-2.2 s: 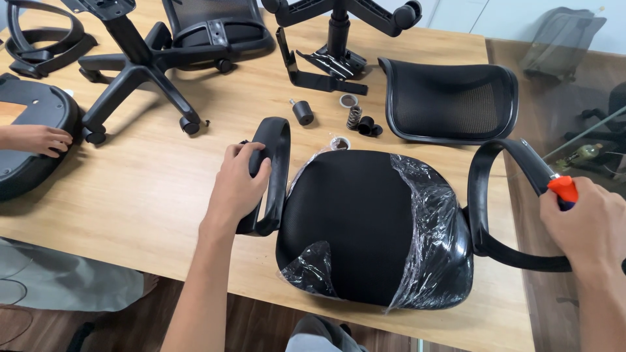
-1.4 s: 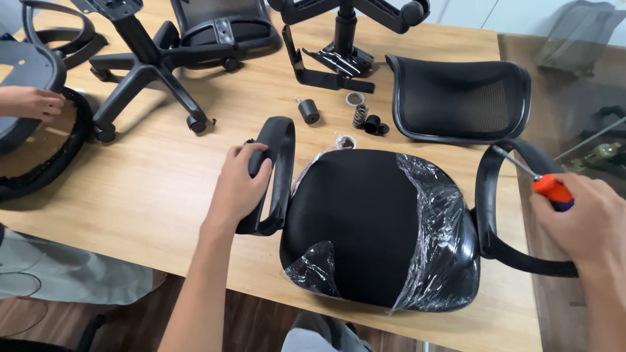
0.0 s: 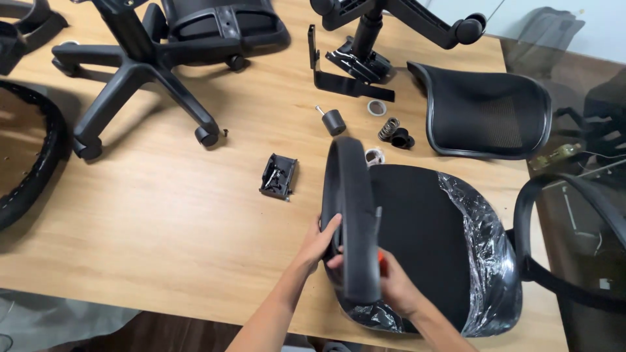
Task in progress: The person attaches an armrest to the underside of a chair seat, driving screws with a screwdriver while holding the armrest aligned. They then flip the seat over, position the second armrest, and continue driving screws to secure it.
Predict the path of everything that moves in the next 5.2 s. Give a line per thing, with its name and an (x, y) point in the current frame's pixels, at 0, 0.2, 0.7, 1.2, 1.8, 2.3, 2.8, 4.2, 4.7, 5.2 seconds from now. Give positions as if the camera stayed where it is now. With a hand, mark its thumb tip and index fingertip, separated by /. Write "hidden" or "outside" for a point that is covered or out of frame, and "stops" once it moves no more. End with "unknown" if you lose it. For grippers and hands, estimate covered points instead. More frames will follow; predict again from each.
black padded chair seat: (430, 249) (414, 254) (425, 268) (441, 266) (420, 237) (453, 241) (474, 234) (449, 276) (450, 275) (493, 259)
orange and blue screwdriver: (379, 254) (420, 229) (546, 185) outside outside outside outside hidden hidden (501, 216)
black loop armrest: (350, 217) (379, 202) (438, 172) (494, 162) (574, 183) outside outside (337, 210) (336, 217) (324, 241)
left hand: (338, 216)/(329, 213) (346, 205)/(332, 200) (361, 233)/(357, 189) (398, 209)/(390, 141) (436, 182)/(435, 128) (544, 213)/(508, 156) (362, 209)/(343, 209) (360, 204)/(324, 193) (363, 210)/(328, 197) (343, 206)/(336, 192)
right hand: (354, 276)/(342, 249) (403, 227)/(373, 220) (516, 174)/(484, 176) (615, 167)/(557, 172) outside outside outside outside (566, 351)/(562, 349) (497, 230)/(496, 211)

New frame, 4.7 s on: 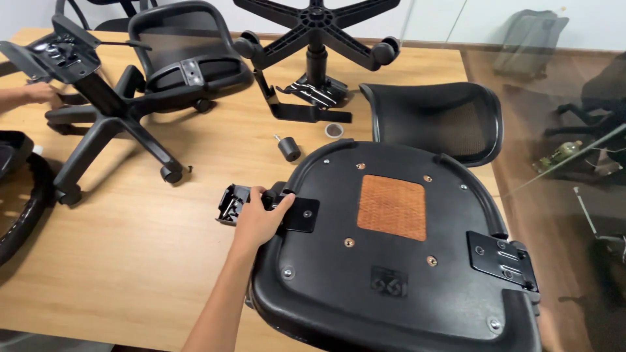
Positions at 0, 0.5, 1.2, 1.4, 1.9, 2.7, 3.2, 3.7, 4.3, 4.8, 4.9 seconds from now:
black padded chair seat: (393, 246) (358, 230) (300, 215) stops
orange and blue screwdriver: hidden (414, 179) (289, 188) (289, 187) (280, 191) (257, 187) (269, 180) (262, 181) (254, 177) (277, 179) (282, 182)
black loop armrest: (270, 210) (259, 236) (260, 223) (261, 225) stops
small black screw: hidden hidden (257, 206) (258, 207) (258, 211) (244, 209) (255, 211) (247, 211) (238, 209) (259, 211) (265, 213)
left hand: (292, 198)/(263, 191) (269, 198)/(269, 185) (274, 212)/(270, 187) (276, 215)/(274, 188) (276, 218)/(274, 189) stops
right hand: (542, 299)/(540, 296) (411, 194)/(411, 175) (292, 197)/(290, 179) (290, 193)/(293, 175) (273, 190)/(291, 175) (257, 147)/(276, 154) (273, 161)/(286, 147) (269, 172)/(272, 162) (254, 159)/(243, 146) (264, 153)/(285, 142) (280, 157)/(299, 151)

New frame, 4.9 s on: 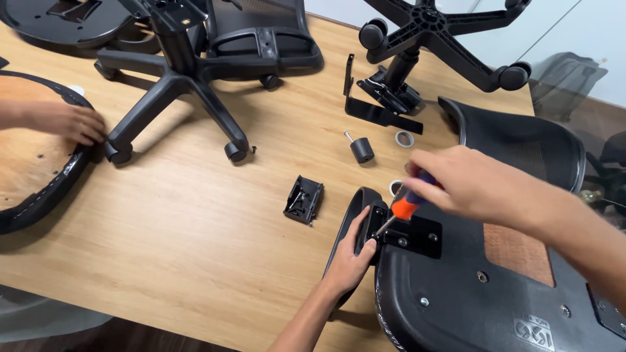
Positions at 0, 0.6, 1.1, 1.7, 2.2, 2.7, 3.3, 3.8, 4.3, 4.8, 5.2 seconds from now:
orange and blue screwdriver: (403, 207) (409, 207) (404, 205) (412, 207) (411, 205) (423, 200) (439, 268) (451, 236) (474, 221) (426, 177) (422, 177)
small black screw: (376, 237) (376, 237) (375, 236) (379, 237) (380, 236) (384, 235) (380, 235) (401, 200) (427, 191) stops
right hand: (416, 183)/(425, 178) (439, 209)/(406, 179) (417, 215)/(403, 186) (409, 185)/(430, 173) (419, 178)/(433, 175) (423, 187)/(427, 174) (380, 248)/(384, 231) (406, 206)/(411, 197) (439, 186)/(444, 182) (431, 123)/(434, 134) (426, 127)/(431, 138)

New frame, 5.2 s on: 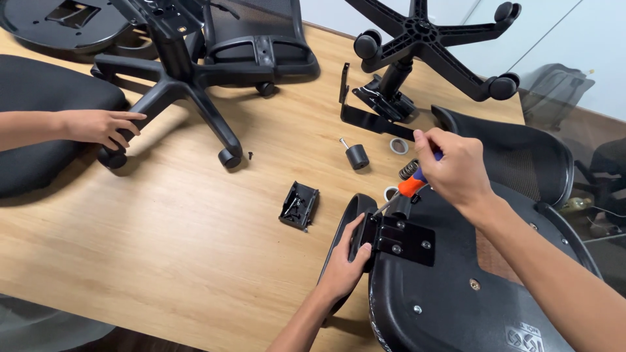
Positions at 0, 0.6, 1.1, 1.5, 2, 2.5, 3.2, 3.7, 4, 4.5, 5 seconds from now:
orange and blue screwdriver: (410, 186) (403, 189) (403, 191) (402, 190) (392, 195) (396, 191) (401, 187) (403, 188) (401, 185) (411, 192) (409, 188)
right hand: (412, 137)/(418, 147) (401, 143)/(409, 150) (402, 147)/(409, 150) (399, 142)/(407, 151) (393, 181)/(404, 176) (422, 185)/(403, 169) (405, 158)/(420, 161) (417, 171)/(413, 162) (399, 148)/(414, 151) (412, 162)/(424, 166) (411, 167)/(413, 145)

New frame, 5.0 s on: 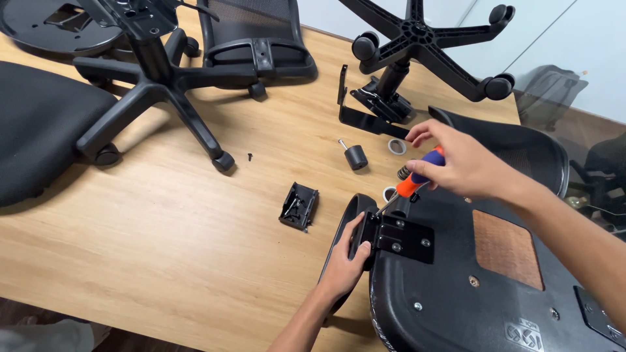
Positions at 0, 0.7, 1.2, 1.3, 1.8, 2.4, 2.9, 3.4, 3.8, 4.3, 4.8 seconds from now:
black padded chair seat: (491, 277) (491, 277) (491, 277) (491, 277) (491, 277) (491, 277) (491, 277) (488, 270) (487, 274) (502, 293) (500, 299)
orange and blue screwdriver: (408, 187) (424, 246) (426, 242) (427, 243) (428, 242) (466, 234) (472, 215) (465, 210) (460, 205) (463, 220) (460, 230)
black loop armrest: (346, 252) (348, 252) (348, 253) (349, 253) (349, 253) (347, 252) (346, 253) (348, 250) (349, 254) (306, 296) (348, 285)
small black screw: (378, 214) (374, 214) (373, 215) (373, 216) (373, 215) (421, 200) (427, 202) stops
left hand: (367, 244)/(363, 213) (369, 245)/(365, 214) (370, 246)/(365, 215) (370, 246)/(365, 214) (371, 246)/(366, 215) (369, 246)/(365, 215) (368, 246)/(363, 215) (367, 248)/(363, 215) (375, 260)/(363, 222) (331, 306)/(352, 277) (336, 282)/(359, 274)
right hand: (410, 166)/(411, 144) (372, 222)/(385, 216) (381, 219)/(388, 212) (381, 223)/(384, 211) (380, 222)/(390, 213) (425, 207)/(428, 201) (436, 181)/(419, 171) (426, 189)/(401, 185) (424, 193)/(406, 192) (421, 209)/(402, 204) (413, 214)/(396, 210)

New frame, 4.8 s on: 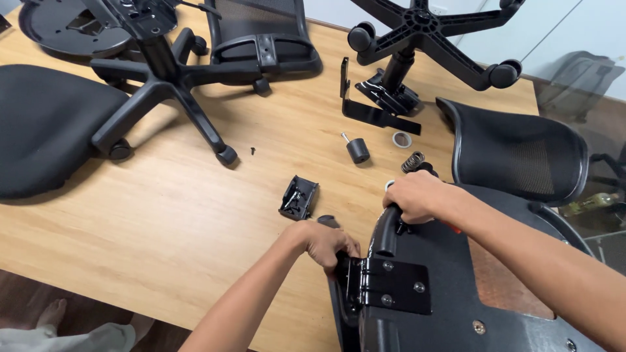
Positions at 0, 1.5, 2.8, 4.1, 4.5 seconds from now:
orange and blue screwdriver: (457, 230) (466, 227) (487, 252) (438, 278) (433, 272)
black loop armrest: (342, 284) (349, 286) (349, 298) stops
small black screw: (409, 231) (409, 231) (418, 221) (354, 251) (356, 251)
left hand: (331, 280)/(355, 273) (367, 262)/(358, 242) (371, 266)/(362, 244) (373, 262)/(366, 241) (374, 261)/(368, 240)
right hand: (409, 213)/(392, 209) (427, 197)/(404, 192) (428, 226)/(434, 219) (371, 254)/(371, 241) (370, 256)/(375, 242)

